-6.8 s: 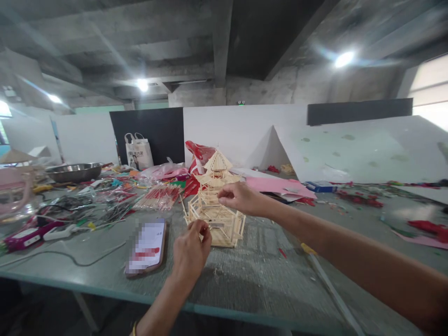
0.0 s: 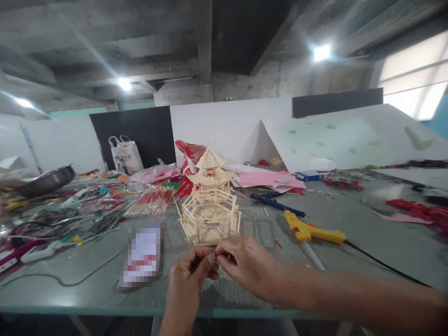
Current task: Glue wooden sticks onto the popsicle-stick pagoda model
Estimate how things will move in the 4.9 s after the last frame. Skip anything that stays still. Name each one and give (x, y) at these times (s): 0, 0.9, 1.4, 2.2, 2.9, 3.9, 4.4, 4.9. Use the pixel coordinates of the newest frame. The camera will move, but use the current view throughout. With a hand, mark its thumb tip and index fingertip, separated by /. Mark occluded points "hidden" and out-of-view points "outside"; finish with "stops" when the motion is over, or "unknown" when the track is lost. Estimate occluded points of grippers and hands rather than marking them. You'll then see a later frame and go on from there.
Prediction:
short wooden stick piece: (215, 252) (206, 226) (205, 224) stops
left hand: (214, 252)/(216, 257) (205, 230)/(204, 230) (204, 228)/(204, 227) (202, 227)/(204, 226) (202, 228)/(205, 227) stops
right hand: (222, 256)/(219, 265) (217, 221)/(212, 216) (216, 226)/(206, 222) (215, 226)/(207, 227) (216, 226)/(209, 228) stops

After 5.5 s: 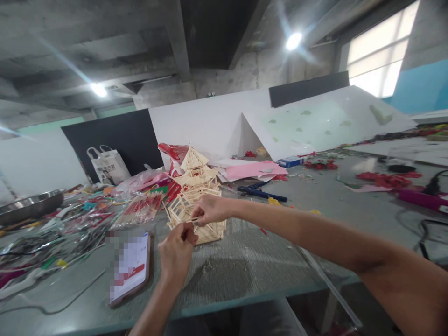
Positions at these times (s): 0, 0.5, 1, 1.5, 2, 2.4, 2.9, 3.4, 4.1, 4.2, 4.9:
short wooden stick piece: (193, 221) (192, 222) (193, 221) (193, 221) (193, 221) (193, 221) (193, 220) (193, 221) (206, 237) (208, 241) (224, 262)
left hand: (191, 229)/(193, 228) (191, 228)/(194, 228) (190, 229)/(194, 228) (191, 228)/(193, 226) (191, 229)/(193, 227) (190, 228)/(193, 227) (190, 228)/(192, 226) (191, 228)/(193, 226) (185, 231)/(188, 229) (184, 238)/(188, 236) (192, 238)/(196, 237)

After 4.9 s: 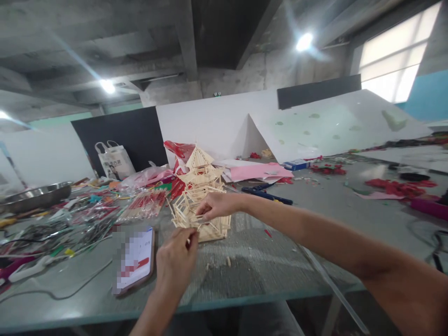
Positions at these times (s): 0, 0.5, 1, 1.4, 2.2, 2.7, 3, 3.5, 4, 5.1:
left hand: (197, 236)/(201, 235) (192, 225)/(195, 225) (194, 226)/(195, 228) (192, 226)/(194, 227) (194, 226)/(196, 229) (194, 224)/(197, 227) (195, 226)/(197, 224) (195, 225)/(197, 224) (194, 226)/(197, 225) (193, 226)/(197, 227)
right hand: (206, 223)/(197, 226) (205, 222)/(198, 227) (205, 223)/(198, 227) (206, 222)/(197, 228) (207, 221)/(198, 228) (206, 221)/(199, 227) (207, 220)/(199, 228) (207, 217)/(198, 219) (210, 208)/(206, 210) (203, 221)/(202, 221)

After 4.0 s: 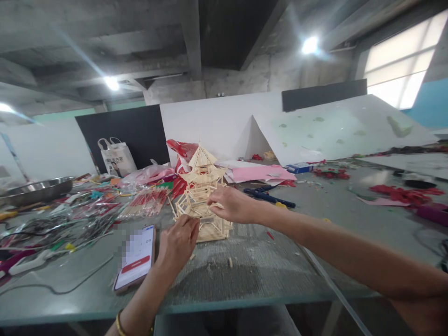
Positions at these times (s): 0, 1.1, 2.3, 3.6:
left hand: (196, 225)/(199, 224) (196, 224)/(199, 226) (194, 225)/(198, 222) (180, 252)/(184, 259)
right hand: (214, 208)/(209, 209) (206, 220)/(205, 220) (204, 219)/(204, 219) (233, 211)/(230, 208)

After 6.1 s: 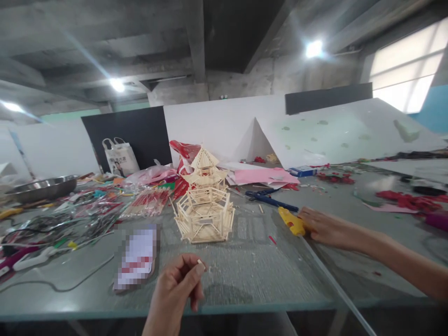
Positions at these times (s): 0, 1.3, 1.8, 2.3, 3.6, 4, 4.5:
yellow hot glue gun: (294, 223) (305, 213) stops
short wooden stick piece: (202, 264) (198, 223) (200, 221) (201, 220) hidden (206, 259) (206, 259)
left hand: (204, 262)/(202, 268) (198, 224)/(198, 224) (197, 224)/(198, 223) (197, 224)/(198, 223) (202, 258)/(205, 264) (192, 226)/(193, 226) (196, 225)/(199, 224)
right hand: (313, 227)/(299, 224) (233, 223)/(225, 218) (209, 226)/(203, 221) (210, 225)/(206, 224) (260, 188)/(255, 189) (249, 214)/(245, 218) (207, 223)/(202, 216)

